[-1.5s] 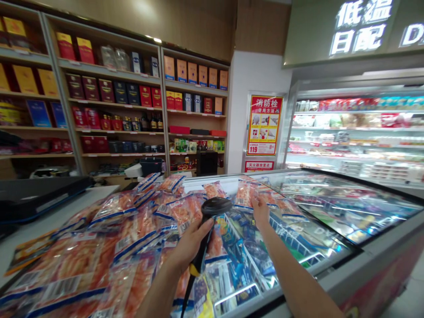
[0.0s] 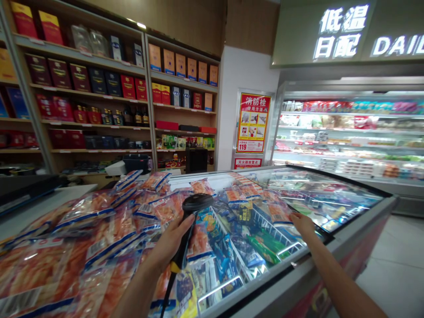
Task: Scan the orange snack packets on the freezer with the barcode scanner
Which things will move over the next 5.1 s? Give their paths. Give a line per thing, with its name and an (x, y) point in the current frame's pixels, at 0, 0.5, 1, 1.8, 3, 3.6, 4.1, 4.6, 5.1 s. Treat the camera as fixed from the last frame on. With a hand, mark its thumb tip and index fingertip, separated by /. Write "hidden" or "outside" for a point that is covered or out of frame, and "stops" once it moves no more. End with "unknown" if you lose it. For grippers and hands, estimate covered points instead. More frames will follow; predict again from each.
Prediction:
black and yellow barcode scanner: (192, 217) (174, 213) (175, 213) (190, 221) (158, 228) (155, 227) (151, 228) (155, 230) (159, 232)
orange snack packet: (201, 187) (201, 187) (202, 188) (228, 189) (233, 195) (233, 195) (233, 195) hidden hidden
orange snack packet: hidden hidden hidden (199, 194) (199, 194) (195, 196) (201, 205) (212, 194) (216, 189)
left hand: (195, 216)/(195, 230) (178, 208)/(180, 223) (176, 210)/(179, 222) (192, 220)/(191, 234) (156, 226)/(161, 240) (153, 228)/(157, 244) (152, 226)/(156, 238) (152, 231)/(158, 244) (158, 234)/(159, 250)
right hand: (290, 214)/(290, 215) (241, 196)/(239, 195) (214, 191)/(214, 194) (238, 197)/(236, 196) (238, 202)/(240, 199) (206, 204)/(205, 203) (216, 204)/(221, 207) (220, 199)/(220, 202) (223, 197)/(223, 197)

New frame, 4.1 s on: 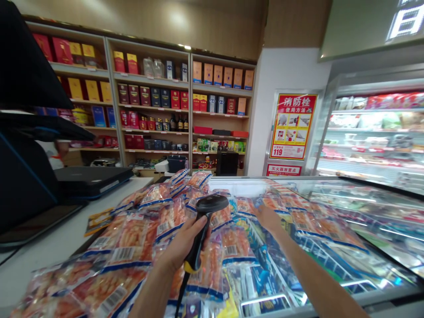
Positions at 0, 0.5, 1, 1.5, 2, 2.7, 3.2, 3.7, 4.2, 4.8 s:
black and yellow barcode scanner: (206, 219) (210, 222) (213, 224) (210, 221) (210, 220) (199, 219) (184, 239) (215, 243) (203, 229) (192, 234)
orange snack packet: (245, 207) (257, 197) (260, 193) (265, 192) (275, 200) (276, 204) (276, 204) hidden hidden hidden
orange snack packet: (221, 216) (221, 216) (221, 216) (221, 216) (221, 216) (221, 216) (221, 205) (250, 198) (280, 219) (283, 222)
left hand: (208, 217)/(210, 229) (208, 222)/(212, 235) (213, 226)/(213, 240) (210, 222)/(211, 235) (209, 221)/(211, 236) (200, 216)/(202, 227) (185, 237)/(188, 248) (217, 243)/(215, 258) (207, 228)/(208, 237) (195, 234)/(196, 246)
right hand: (255, 209)/(259, 213) (260, 204)/(258, 207) (264, 202)/(263, 203) (272, 199)/(272, 199) (281, 200)/(280, 193) (234, 209)/(232, 212) (233, 202)/(233, 207) (257, 199)/(255, 204) (286, 215)/(289, 220) (286, 217)/(290, 216)

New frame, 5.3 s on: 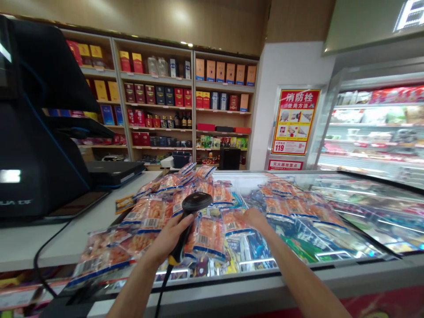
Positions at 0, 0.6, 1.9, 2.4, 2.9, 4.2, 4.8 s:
black and yellow barcode scanner: (191, 216) (198, 212) (207, 202) (197, 203) (187, 208) (226, 210) (232, 204)
orange snack packet: (235, 221) (252, 192) (255, 188) stops
orange snack packet: (223, 194) (223, 194) (223, 194) (223, 194) (221, 191) (258, 182) (292, 182)
left hand: (194, 216)/(194, 228) (200, 211)/(201, 221) (209, 202)/(209, 213) (199, 200)/(200, 210) (190, 207)/(189, 219) (228, 210)/(228, 221) (235, 204)/(235, 215)
right hand: (236, 213)/(246, 224) (260, 188)/(259, 192) (262, 183)/(262, 181) (245, 193)/(247, 188) (232, 190)/(230, 193) (263, 185)/(260, 187) (299, 185)/(297, 184)

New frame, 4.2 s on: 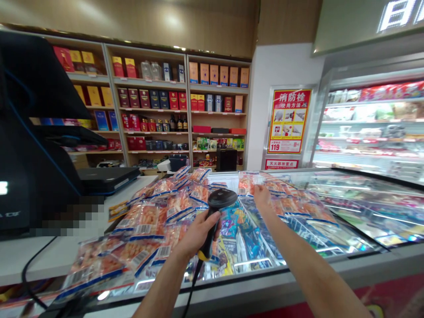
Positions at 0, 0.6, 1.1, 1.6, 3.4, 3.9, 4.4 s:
black and yellow barcode scanner: (217, 213) (223, 207) (231, 202) (203, 206) (210, 214) (204, 212) (200, 212)
orange snack packet: (248, 184) (282, 182) (297, 186) (297, 188) hidden hidden hidden
orange snack packet: hidden hidden hidden (221, 197) (242, 182) (255, 178) (259, 185)
left hand: (218, 213)/(219, 224) (225, 206)/(226, 217) (234, 203)/(235, 214) (207, 206)/(208, 216) (210, 215)/(210, 226) (204, 214)/(206, 225) (200, 213)/(201, 223)
right hand: (257, 186)/(254, 187) (291, 184)/(289, 183) (305, 187)/(302, 186) unknown

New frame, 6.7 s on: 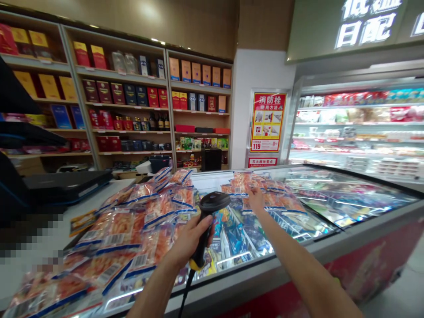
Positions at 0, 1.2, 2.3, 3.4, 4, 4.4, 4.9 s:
black and yellow barcode scanner: (209, 216) (192, 210) (156, 230) (169, 230) (176, 214) (182, 204) (169, 209)
orange snack packet: (242, 184) (258, 181) (258, 184) hidden hidden hidden hidden
orange snack packet: (190, 245) (190, 245) (185, 248) hidden (217, 188) stops
left hand: (211, 216)/(211, 225) (194, 210)/(195, 221) (160, 230)/(162, 238) (169, 233)/(171, 245) (179, 213)/(181, 223) (186, 201)/(186, 212) (173, 207)/(175, 218)
right hand: (248, 189)/(249, 191) (261, 182)/(259, 177) (194, 230)/(196, 229) unknown

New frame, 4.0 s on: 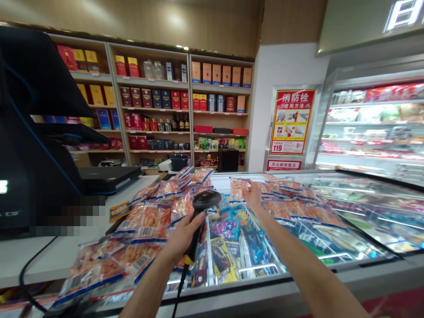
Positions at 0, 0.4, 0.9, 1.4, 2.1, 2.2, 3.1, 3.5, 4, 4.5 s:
black and yellow barcode scanner: (202, 214) (206, 203) (194, 207) (181, 214) (197, 223) (200, 222) (233, 219) (246, 222) (219, 223) (170, 229)
orange snack packet: hidden hidden (206, 203) (205, 201) (232, 190) (233, 190) (316, 204) (314, 204) (278, 210) (278, 210)
left hand: (205, 213)/(206, 223) (210, 201)/(210, 212) (198, 206)/(199, 217) (183, 213)/(186, 225) (199, 225)/(200, 237) (201, 225)/(202, 239) (235, 221)/(236, 234) (249, 222)/(249, 236) (221, 223)/(222, 236) (173, 229)/(173, 239)
right hand: (247, 189)/(248, 181) (242, 186)/(240, 185) (237, 197)/(238, 191) (209, 196)/(212, 207) (240, 194)/(238, 195) (242, 194)/(241, 194) (328, 209)/(327, 211) (322, 209)/(319, 204) (285, 202)/(283, 197) (199, 204)/(199, 206)

